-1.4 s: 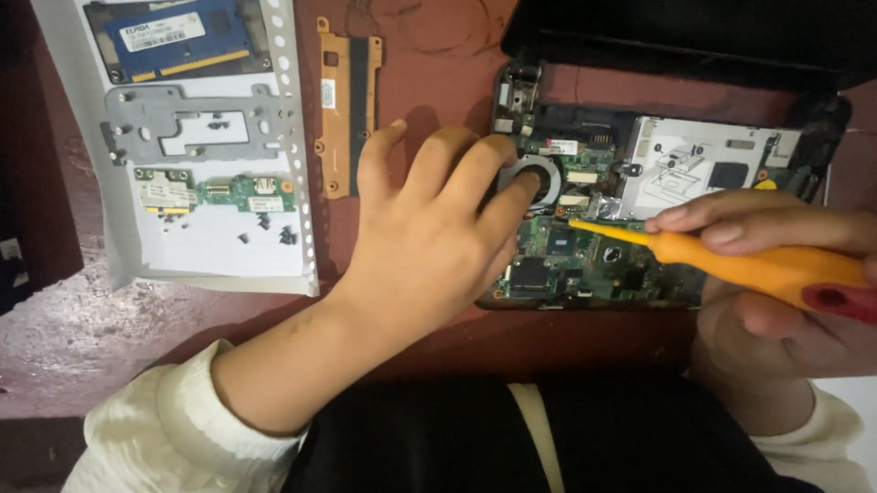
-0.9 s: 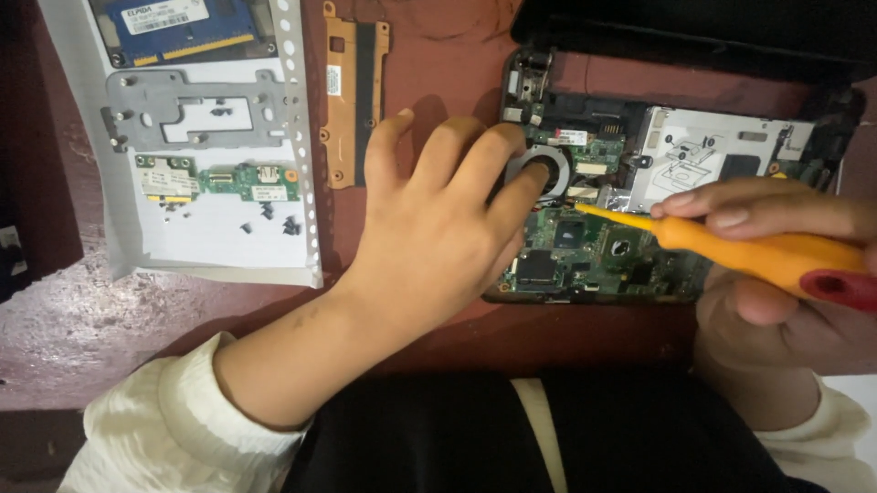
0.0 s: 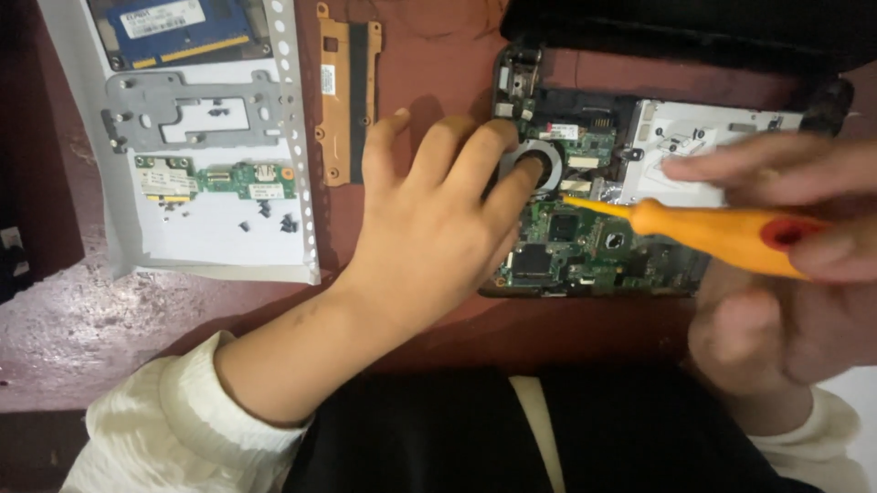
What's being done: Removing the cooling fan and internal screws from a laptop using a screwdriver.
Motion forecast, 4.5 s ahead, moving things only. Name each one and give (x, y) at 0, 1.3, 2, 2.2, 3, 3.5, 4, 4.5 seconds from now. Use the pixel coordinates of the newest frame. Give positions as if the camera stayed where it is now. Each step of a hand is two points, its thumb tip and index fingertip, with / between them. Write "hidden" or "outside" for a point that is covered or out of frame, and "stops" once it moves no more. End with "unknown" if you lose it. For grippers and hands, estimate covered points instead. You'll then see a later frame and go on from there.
orange screwdriver with red cap: (719, 233) (776, 246) (869, 230) (831, 223) (806, 258) (794, 272) (811, 273) (799, 268)
silver cooling fan: (534, 167) (554, 192) (575, 205) (578, 198) (568, 220) (563, 219) (560, 219) (555, 218)
left hand: (506, 190)/(528, 159) (533, 217)/(543, 175) (570, 218)/(574, 192) (549, 197)/(539, 193) (507, 198)/(560, 183) (527, 138)/(533, 169) (571, 129)/(541, 155) (557, 116)/(553, 137)
right hand: (734, 307)/(768, 244) (794, 263)/outside outside (870, 237)/outside outside (837, 298)/outside (851, 297)/outside (836, 291)/outside

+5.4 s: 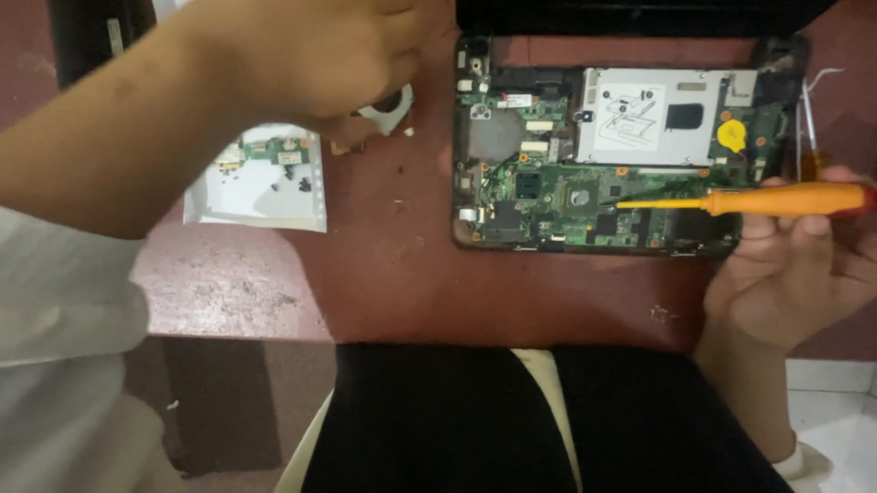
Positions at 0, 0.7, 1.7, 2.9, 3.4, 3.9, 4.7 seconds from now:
orange screwdriver with red cap: (765, 200) (760, 201) (761, 200) (742, 213) (750, 196) (744, 201) (833, 216)
silver cooling fan: (386, 107) (402, 88) (392, 79) stops
left hand: (360, 138)/(385, 56) (400, 117)/(410, 66) (345, 75)/(353, 79) (333, 74)/(357, 50) (362, 93)/(392, 46) (496, 197)/(478, 141) (500, 166)/(493, 151)
right hand: (813, 213)/(864, 188) (804, 213)/(875, 188) (807, 215)/(844, 196) (751, 223)/(868, 190) (766, 224)/(854, 193) (796, 223)/(862, 197) (848, 256)/outside

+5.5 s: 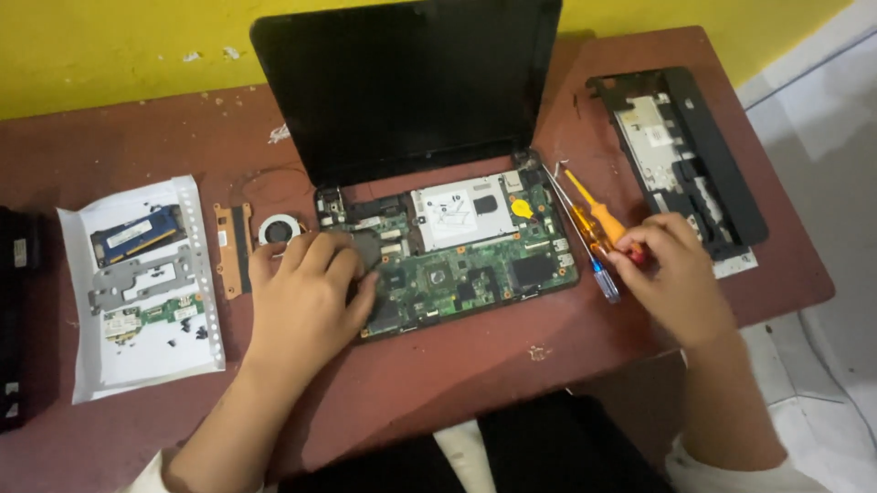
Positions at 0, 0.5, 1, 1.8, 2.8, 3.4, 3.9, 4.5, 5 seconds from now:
orange screwdriver with red cap: (606, 220) (579, 190) (550, 156) stops
yellow coin-cell battery: (521, 208) (521, 208) (516, 201) (514, 196) (521, 201) (533, 202) (520, 189) (270, 194) (269, 191)
left hand: (371, 270)/(350, 271) (424, 310)/(410, 250) (425, 310)/(401, 256) (424, 310)/(397, 259) (427, 315)/(398, 260) stops
right hand: (617, 258)/(623, 247) (529, 225)/(528, 216) (533, 226)/(533, 221) (528, 214)/(533, 214) (539, 218)/(539, 223) (548, 218)/(549, 225) (543, 210)/(537, 208) (266, 169)/(277, 178) (508, 173)/(502, 161)

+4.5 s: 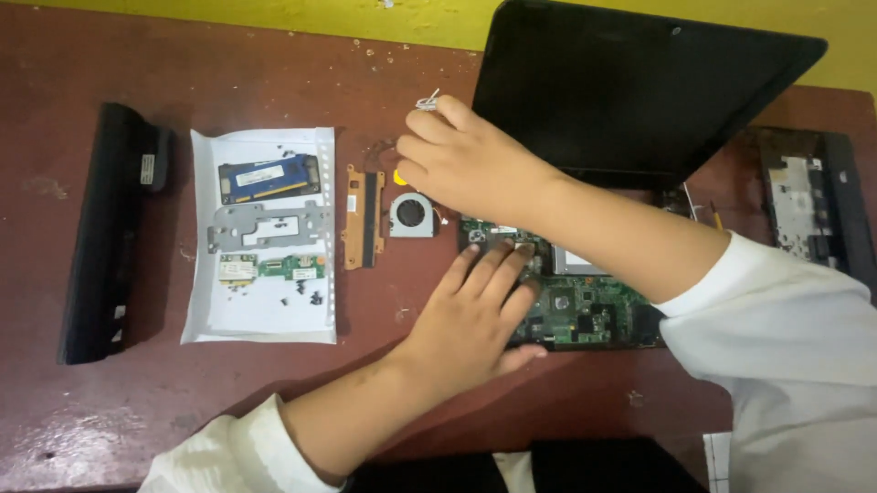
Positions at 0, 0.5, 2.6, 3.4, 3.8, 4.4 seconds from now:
orange screwdriver with red cap: (717, 219) (717, 219) (778, 243) (756, 206) (745, 216) (746, 201)
left hand: (548, 353)/(529, 284) (545, 353)/(528, 282) (540, 315)/(522, 262) stops
right hand: (419, 154)/(425, 166) (690, 230)/(690, 217) (813, 259)/(788, 218) (748, 203)/(737, 195) (705, 209)/(713, 187) (748, 203)/(743, 184)

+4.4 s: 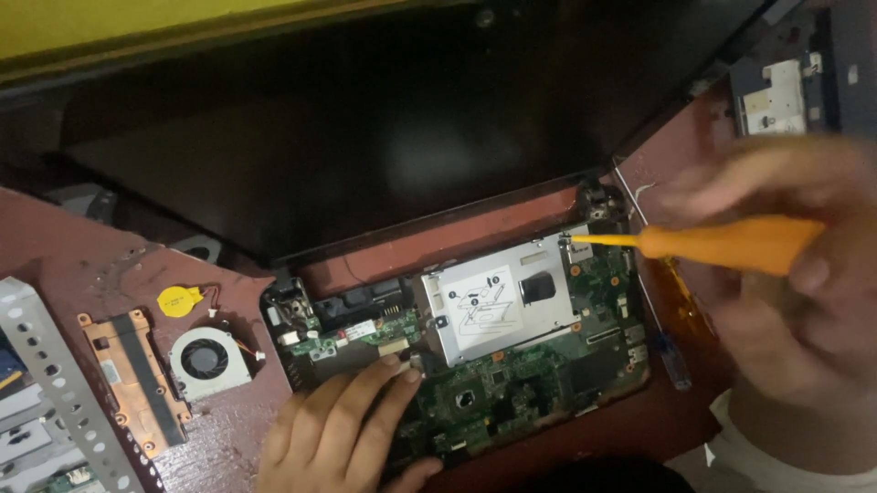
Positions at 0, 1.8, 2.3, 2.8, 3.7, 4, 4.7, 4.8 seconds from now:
orange screwdriver with red cap: (719, 244) (747, 245) (740, 246) (737, 250) (747, 237) (751, 233) (712, 283) (731, 286)
small black screw: (566, 238) (571, 240) (571, 241) (570, 241) (573, 239) (581, 248) (574, 287) (577, 300)
left hand: (444, 458)/(410, 373) (448, 464)/(414, 377) (445, 462)/(410, 377) (442, 462)/(409, 377) (446, 461)/(410, 375) (438, 461)/(408, 380) outside/(404, 479) outside/(402, 481)
right hand: (722, 277)/(712, 236) (744, 249)/(767, 229) (799, 222)/(711, 226) (806, 291)/(781, 222) (804, 303)/(824, 242) (834, 253)/(831, 179) (722, 243)/(817, 239) (768, 252)/outside

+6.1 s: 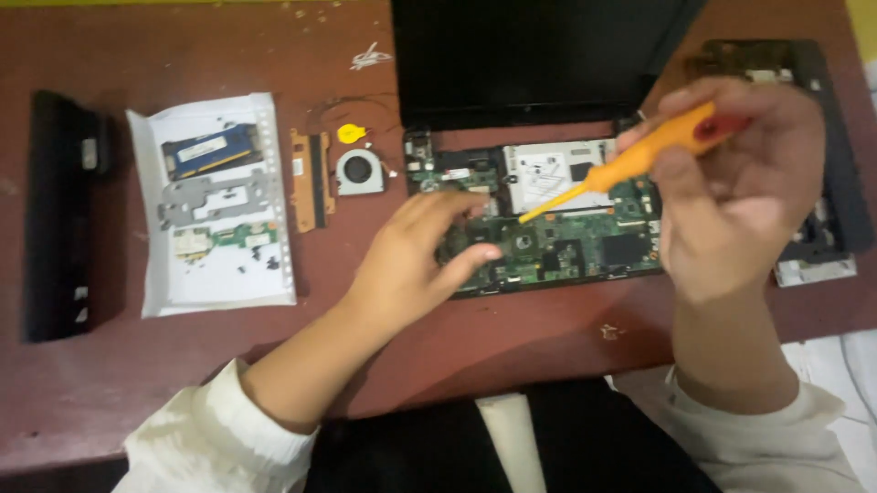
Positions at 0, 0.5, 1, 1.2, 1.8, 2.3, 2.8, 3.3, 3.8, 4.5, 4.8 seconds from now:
orange screwdriver with red cap: (637, 159) (616, 180) (719, 202) (735, 206) (734, 166) (724, 153) (715, 171) (704, 172) (703, 179) (719, 163) (719, 155)
small black screw: (517, 222) (499, 235) hidden hidden hidden hidden hidden hidden hidden hidden hidden
left hand: (496, 257)/(486, 200) (489, 247)/(486, 244) (350, 252)/(341, 288) (350, 257)/(333, 280) (492, 305)/(484, 223) (499, 294)/(505, 229) (503, 285)/(505, 223) (501, 284)/(504, 222) (502, 283)/(503, 225) (501, 297)/(506, 232) (495, 298)/(505, 227)
right hand: (668, 140)/(718, 108) (646, 165)/(695, 139) (767, 203)/(758, 183) (798, 233)/(773, 185) (761, 161)/(750, 153) (736, 154)/(738, 135) (727, 176)/(745, 147) (693, 174)/(693, 160) (766, 174)/(732, 156) (726, 154)/(785, 125) (770, 156)/(783, 123)

